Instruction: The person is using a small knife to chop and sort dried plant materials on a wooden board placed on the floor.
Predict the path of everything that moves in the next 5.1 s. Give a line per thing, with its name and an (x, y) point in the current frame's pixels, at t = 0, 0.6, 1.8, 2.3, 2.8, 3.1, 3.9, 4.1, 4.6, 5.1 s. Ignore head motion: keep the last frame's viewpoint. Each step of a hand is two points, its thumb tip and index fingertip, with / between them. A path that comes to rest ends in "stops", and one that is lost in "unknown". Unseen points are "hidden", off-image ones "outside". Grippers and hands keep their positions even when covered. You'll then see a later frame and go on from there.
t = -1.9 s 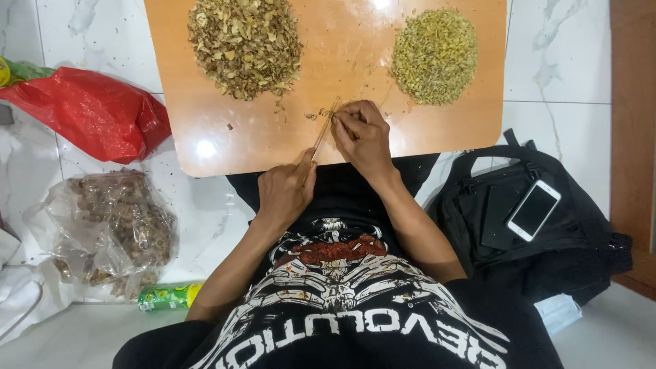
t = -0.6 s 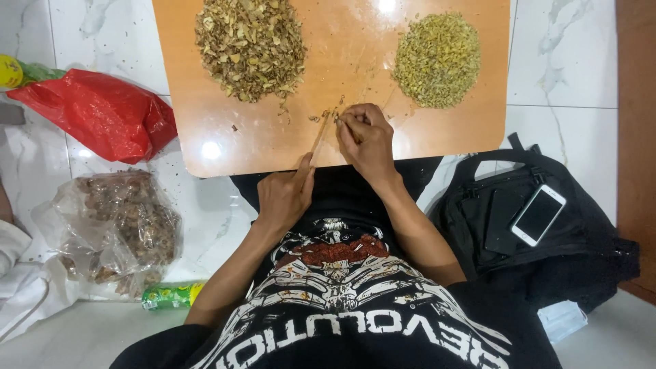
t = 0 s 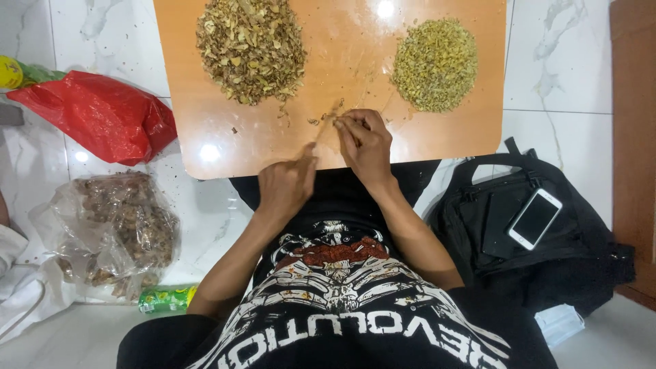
small knife with yellow handle: (318, 137) (248, 129) (297, 151) (304, 150) (310, 137) (308, 150) (314, 144) (320, 124) (320, 147) (319, 154)
small dried root slice: hidden hidden (324, 113) (325, 118) (324, 121) (325, 121) (329, 118) (331, 119) stops
left hand: (313, 159)/(316, 145) (241, 142)/(241, 135) (294, 168)/(294, 151) (298, 169)/(299, 151) (302, 157)/(303, 140) (301, 172)/(303, 155) (308, 163)/(308, 148) (313, 144)/(313, 128) (313, 166)/(314, 151) (312, 171)/(313, 155)
right hand: (341, 122)/(337, 118) (270, 87)/(269, 81) (328, 117)/(323, 117) (325, 124)/(325, 121) (327, 124)/(327, 120) (328, 124)/(328, 123) (331, 122)/(330, 120) (331, 122)/(330, 121) (337, 123)/(335, 120) (339, 125)/(337, 121)

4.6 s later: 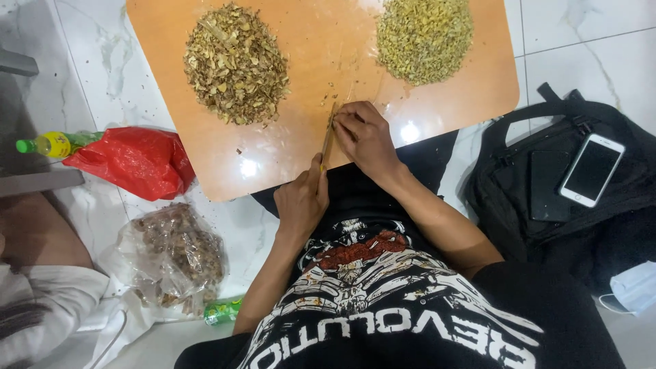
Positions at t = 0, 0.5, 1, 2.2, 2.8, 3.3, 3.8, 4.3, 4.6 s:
small knife with yellow handle: (325, 149) (325, 156) (328, 133) (317, 156) (295, 150) (286, 128) (312, 140) (283, 129) (259, 127)
left hand: (321, 169)/(321, 154) (321, 173)/(320, 158) (325, 153)/(323, 138) (317, 180)/(317, 158) (298, 173)/(294, 155) (285, 152)/(283, 133) (308, 159)/(308, 145) (284, 151)/(279, 138) (261, 146)/(252, 144)
right hand: (336, 122)/(334, 119) (338, 123)/(335, 120) (338, 126)/(347, 90) (336, 131)/(340, 95) (347, 119)/(344, 93) (370, 111)/(363, 89) (367, 116)/(360, 94) (361, 119)/(353, 102) (344, 124)/(347, 119)

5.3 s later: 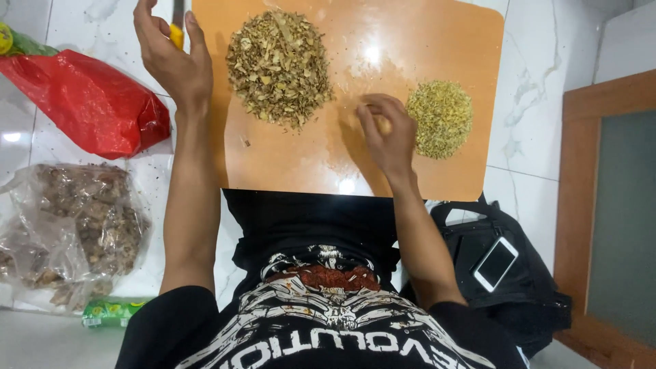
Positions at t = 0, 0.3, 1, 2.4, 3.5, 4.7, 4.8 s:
small knife with yellow handle: (177, 14) (203, 16) (213, 22) (227, 65) (211, 39) (166, 65) (170, 61)
small stack of dried root slices: hidden hidden hidden hidden (240, 52) (224, 82) (226, 77)
left hand: (187, 16)/outside (196, 32)/(187, 18) (205, 39)/(199, 23) (251, 77)/(240, 71) (241, 57)/(242, 53) (219, 80)/(216, 81) (224, 78)/(222, 78)
right hand: (359, 110)/(361, 101) (277, 83)/(265, 57) (285, 53)/(270, 39) (298, 42)/(292, 33) (259, 39)/(263, 39) (251, 22)/(251, 15) (251, 21)/(247, 19)

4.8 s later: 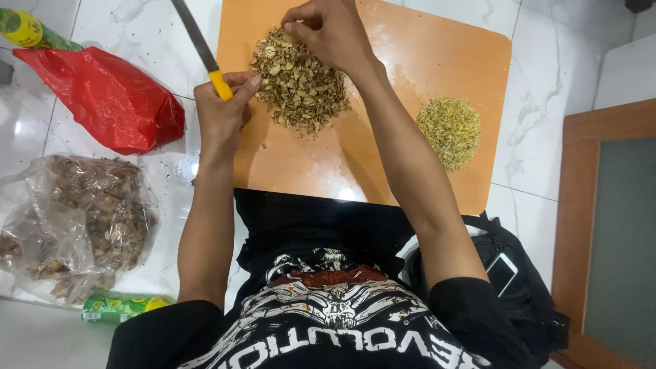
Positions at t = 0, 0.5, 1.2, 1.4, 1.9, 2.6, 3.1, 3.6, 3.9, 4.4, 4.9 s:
small knife with yellow handle: (207, 59) (236, 55) (281, 71) (301, 87) (350, 162) (344, 187) (343, 182) (345, 186) (350, 175) (351, 187) (349, 192)
small stack of dried root slices: (257, 79) (284, 76) (333, 107) (353, 124) (368, 159) (371, 161) (368, 161) (370, 162) stops
left hand: (256, 80)/(253, 79) (280, 79)/(280, 77) (323, 105)/(320, 105) (347, 120)/(341, 117) (340, 184)/(340, 160) (326, 213)/(341, 187) (326, 209)/(340, 182) (330, 209)/(346, 187) (334, 198)/(348, 177) (335, 207)/(349, 187) (333, 210)/(348, 190)
right hand: (287, 28)/(283, 26) (286, 67)/(279, 66) (339, 128)/(336, 101) (352, 138)/(357, 117) (366, 169)/(367, 157) (371, 167)/(368, 162) (370, 167)/(369, 163) (369, 166)/(369, 163) (371, 167)/(371, 162) stops

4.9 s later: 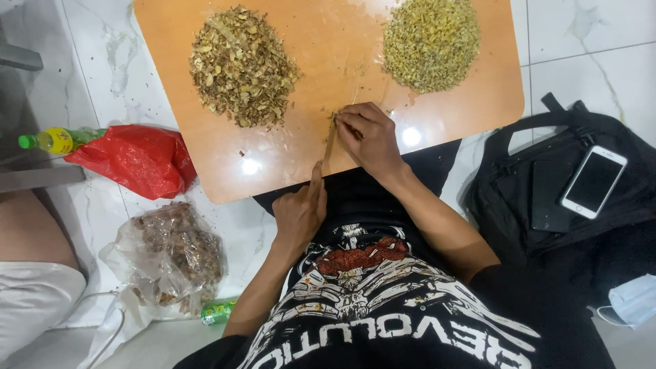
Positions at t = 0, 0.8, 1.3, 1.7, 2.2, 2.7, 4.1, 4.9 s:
small knife with yellow handle: (326, 159) (327, 158) (334, 125) (328, 159) (330, 157) (332, 143) (328, 153) (328, 155)
left hand: (318, 184)/(322, 158) (320, 182)/(324, 158) (327, 160)/(329, 134) (319, 185)/(323, 161) (323, 182)/(327, 158) (328, 171)/(329, 146) (325, 184)/(326, 157) (325, 186)/(328, 159)

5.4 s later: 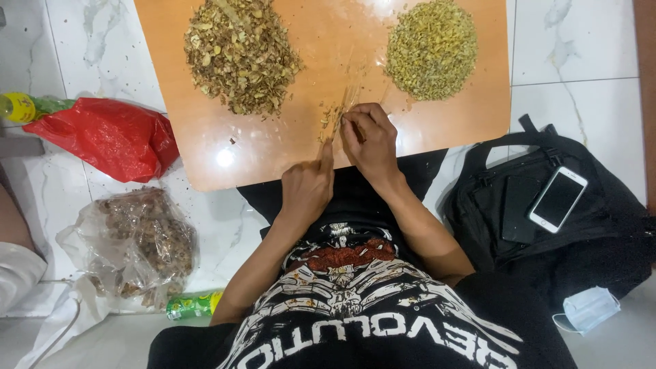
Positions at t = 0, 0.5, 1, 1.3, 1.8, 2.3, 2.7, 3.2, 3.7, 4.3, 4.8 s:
small knife with yellow handle: (333, 131) (324, 147) (301, 153) (278, 132) (233, 137) (247, 125) (254, 124) (252, 124) (251, 122) (247, 121) (244, 122)
left hand: (327, 164)/(331, 135) (320, 172)/(326, 148) (306, 173)/(298, 173) (267, 154)/(277, 140) (226, 159)/(225, 141) (237, 143)/(238, 129) (248, 136)/(246, 124) (247, 135)/(241, 120) (247, 134)/(239, 117) (244, 136)/(235, 118) (243, 136)/(231, 119)
right hand: (345, 120)/(345, 119) (374, 103)/(359, 108) (363, 105)/(354, 109) (283, 132)/(275, 127) (242, 70)/(227, 77) (242, 46)/(241, 43) (244, 11)/(209, 7) (238, 45)/(225, 32) (210, 10)/(201, 4) (187, 17)/(179, 15) (224, 35)/(213, 37)

